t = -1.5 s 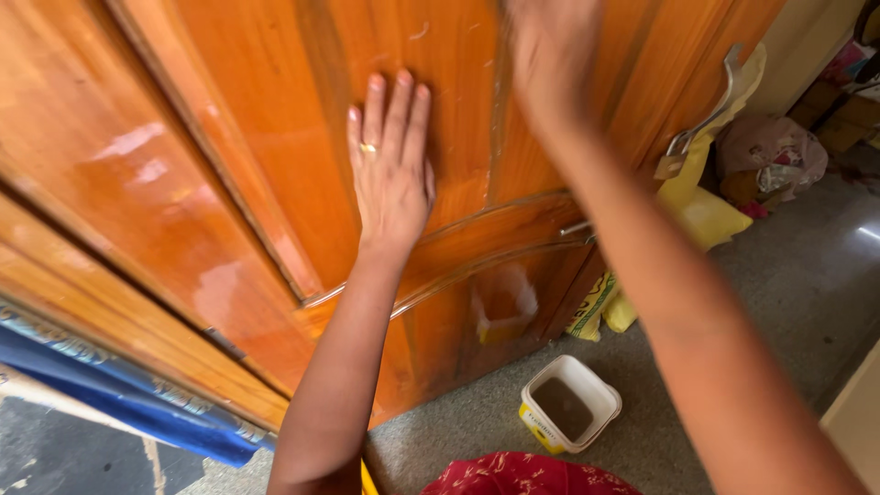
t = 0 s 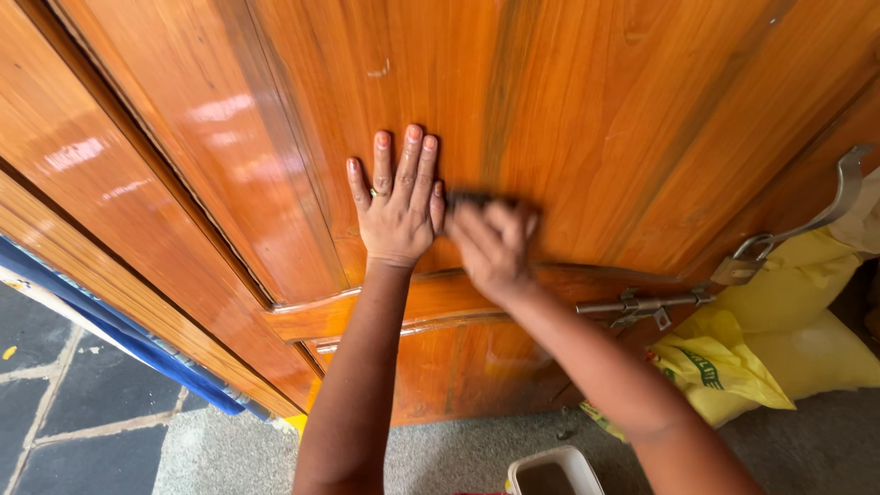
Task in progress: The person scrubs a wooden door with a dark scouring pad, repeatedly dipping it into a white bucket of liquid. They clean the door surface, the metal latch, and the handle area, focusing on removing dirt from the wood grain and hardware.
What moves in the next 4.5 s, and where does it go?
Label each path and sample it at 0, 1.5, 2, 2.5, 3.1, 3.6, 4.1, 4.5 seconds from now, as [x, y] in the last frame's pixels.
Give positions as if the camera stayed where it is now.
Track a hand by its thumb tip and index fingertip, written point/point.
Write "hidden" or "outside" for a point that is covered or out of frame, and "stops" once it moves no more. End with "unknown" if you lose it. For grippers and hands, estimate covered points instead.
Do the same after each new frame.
dark scouring pad: [481, 206] [416, 85] [310, 150] [150, 71] [315, 318] [109, 310] outside [225, 275]
left hand: [433, 183]/[429, 138] [440, 224]/[439, 196] [327, 285]/[297, 252] [293, 314]/[254, 254] [232, 303]/[223, 259] [142, 307]/[69, 277] outside [234, 292]/[241, 272]
right hand: [465, 227]/[456, 212] [416, 129]/[394, 122] [297, 188]/[295, 179] [154, 73]/[144, 60] [304, 340]/[307, 331] [169, 288]/[177, 279] [160, 109]/[177, 62] [161, 124]/[179, 85]

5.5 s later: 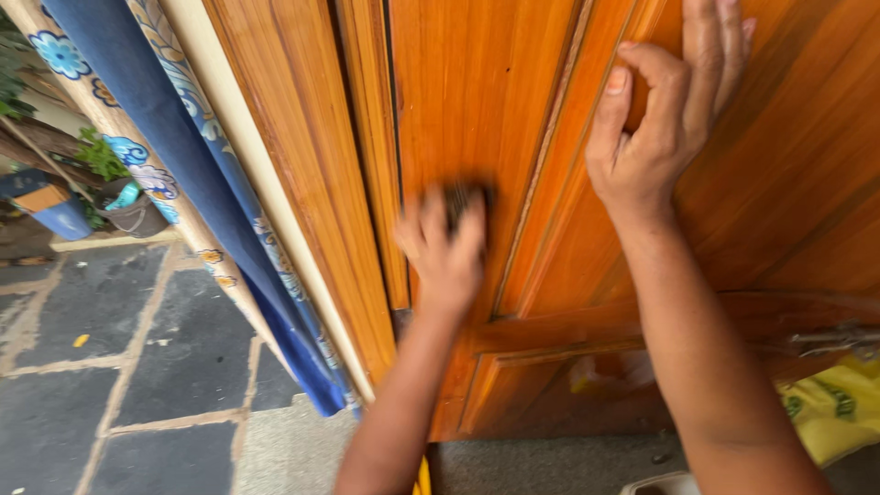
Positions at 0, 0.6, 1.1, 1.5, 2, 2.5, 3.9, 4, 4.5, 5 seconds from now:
dark scouring pad: [462, 203] [395, 115] [408, 255] [397, 261] [364, 174] [366, 297] [472, 301] [520, 211] [530, 230] [467, 278]
left hand: [468, 221]/[476, 198] [427, 114]/[384, 92] [398, 243]/[391, 227] [419, 263]/[361, 251] [373, 196]/[376, 159] [372, 321]/[366, 284] [431, 327]/[446, 279] [454, 305]/[449, 258] [455, 284]/[451, 241] [433, 280]/[452, 241]
right hand: [623, 71]/[623, 50] [641, 67]/[640, 55] [629, 76]/[634, 62] [643, 68]/[645, 57] [629, 90]/[637, 65] [638, 92]/[640, 71] [463, 314]/[495, 261] [514, 233]/[552, 183] [522, 277]/[520, 252] [476, 323]/[466, 304]

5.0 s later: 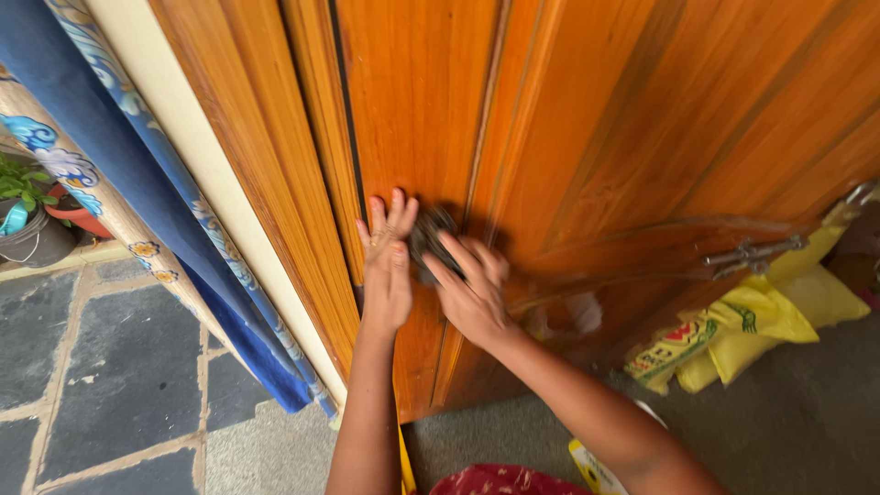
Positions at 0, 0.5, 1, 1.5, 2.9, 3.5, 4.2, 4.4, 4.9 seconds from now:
dark scouring pad: [432, 241] [477, 289] [607, 254] [484, 280] [584, 261] [557, 259] [648, 236] [638, 238] [743, 224]
left hand: [403, 240]/[414, 201] [420, 243]/[410, 205] [471, 284]/[462, 260] [468, 306]/[459, 288] [455, 315]/[460, 285] [473, 303]/[468, 280] [601, 267]/[591, 242] [602, 260]/[592, 238] [599, 262]/[589, 235]
right hand: [446, 283]/[434, 265] [487, 312]/[472, 296] [596, 273]/[612, 254] [497, 300]/[487, 287] [574, 271]/[577, 259] [565, 281]/[548, 263] [640, 266]/[637, 240] [632, 271]/[633, 237] [712, 244]/[719, 214]

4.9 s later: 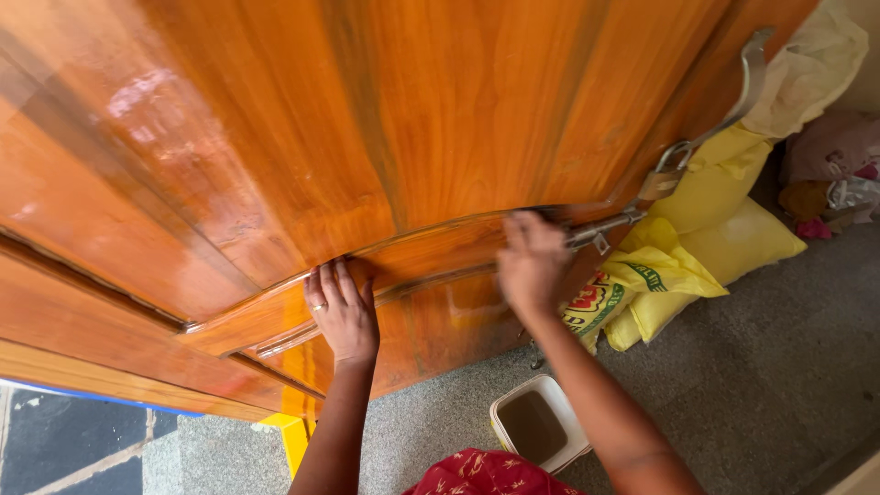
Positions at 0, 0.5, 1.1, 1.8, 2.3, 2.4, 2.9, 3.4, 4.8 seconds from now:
dark scouring pad: [539, 217] [585, 218] [574, 212] [576, 230] [576, 235] [606, 227] [605, 222] [576, 235] [393, 269]
left hand: [367, 281]/[336, 258] [370, 279]/[340, 257] [455, 258]/[463, 219] [469, 256]/[463, 225] [473, 259]/[467, 227] [474, 260]/[468, 229] [473, 259]/[466, 227] [474, 258]/[467, 225] [307, 351]/[274, 320]
right hand: [514, 241]/[508, 211] [556, 241]/[565, 211] [552, 249]/[559, 208] [583, 242]/[586, 211] [579, 248]/[584, 216] [586, 246]/[596, 213] [584, 242]/[593, 213] [571, 239]/[582, 210] [369, 291]/[374, 255]

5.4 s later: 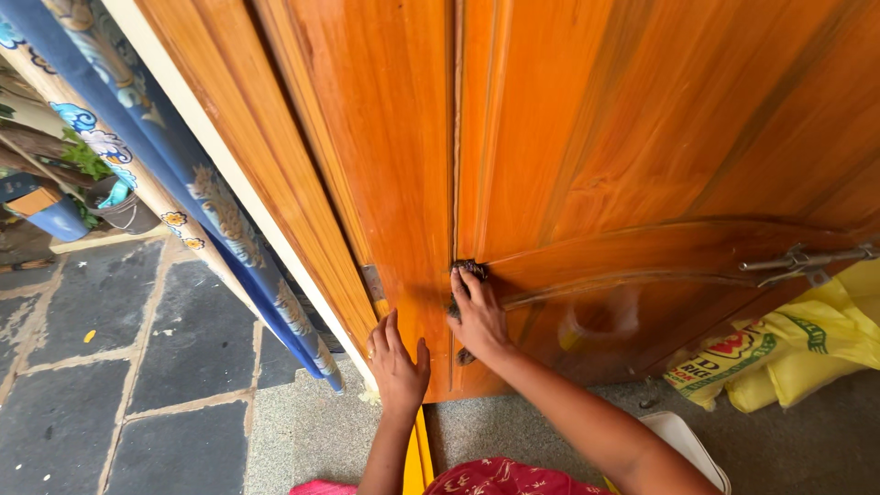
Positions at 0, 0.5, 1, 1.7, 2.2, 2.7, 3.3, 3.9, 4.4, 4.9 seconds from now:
dark scouring pad: [469, 276] [482, 277] [546, 136] [659, 235] [572, 246] [510, 310] [616, 321] [781, 226] [735, 97] outside
left hand: [420, 340]/[392, 308] [436, 345]/[400, 310] [438, 326]/[405, 294] [468, 329]/[443, 296] [435, 326]/[409, 297] [502, 338]/[474, 297] [604, 309]/[611, 292] [697, 198]/[697, 154] [679, 142]/[680, 98] [673, 153]/[672, 109]
right hand: [450, 316]/[453, 268] [460, 311]/[458, 264] [506, 162]/[519, 143] [656, 229]/[707, 225] [554, 243]/[572, 233] [500, 300]/[500, 283] [602, 339]/[609, 306] [783, 243]/[810, 228] [704, 142]/[718, 116] [854, 54]/outside

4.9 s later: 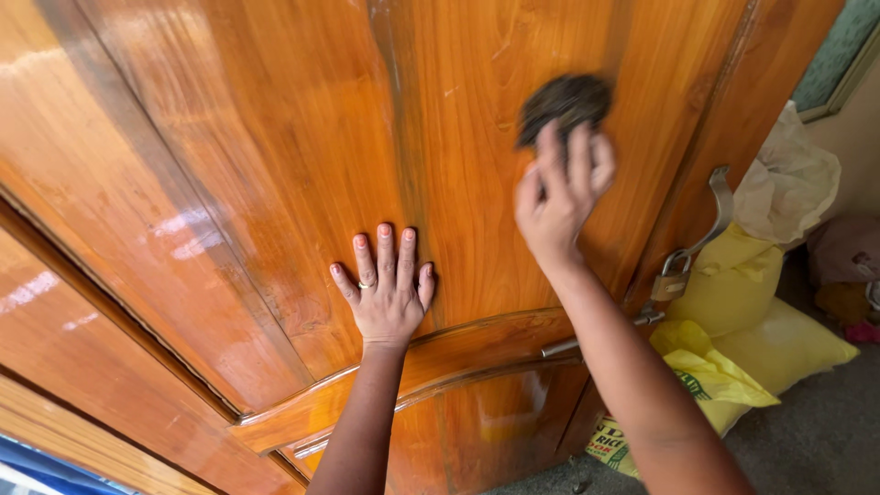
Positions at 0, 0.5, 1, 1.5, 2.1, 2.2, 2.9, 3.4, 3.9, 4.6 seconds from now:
dark scouring pad: [565, 110] [651, 74] [652, 76] [656, 76] [415, 133] outside [449, 31] [256, 327] [533, 284] [673, 189]
left hand: [426, 263]/[407, 227] [427, 266]/[408, 229] [426, 266]/[407, 230] [427, 267]/[407, 230] [429, 268]/[409, 231] [431, 275]/[411, 239] [414, 343]/[408, 309] [307, 363]/[291, 352] [414, 376]/[407, 359] [526, 387]/[521, 367]
right hand: [539, 167]/[549, 130] [619, 112]/[658, 83] [623, 114]/[659, 84] [625, 106]/[661, 79] [440, 156]/[406, 130] [400, 27]/outside [457, 68]/[456, 25] [281, 356]/[258, 328] [525, 311]/[528, 288] [645, 212]/[709, 183]

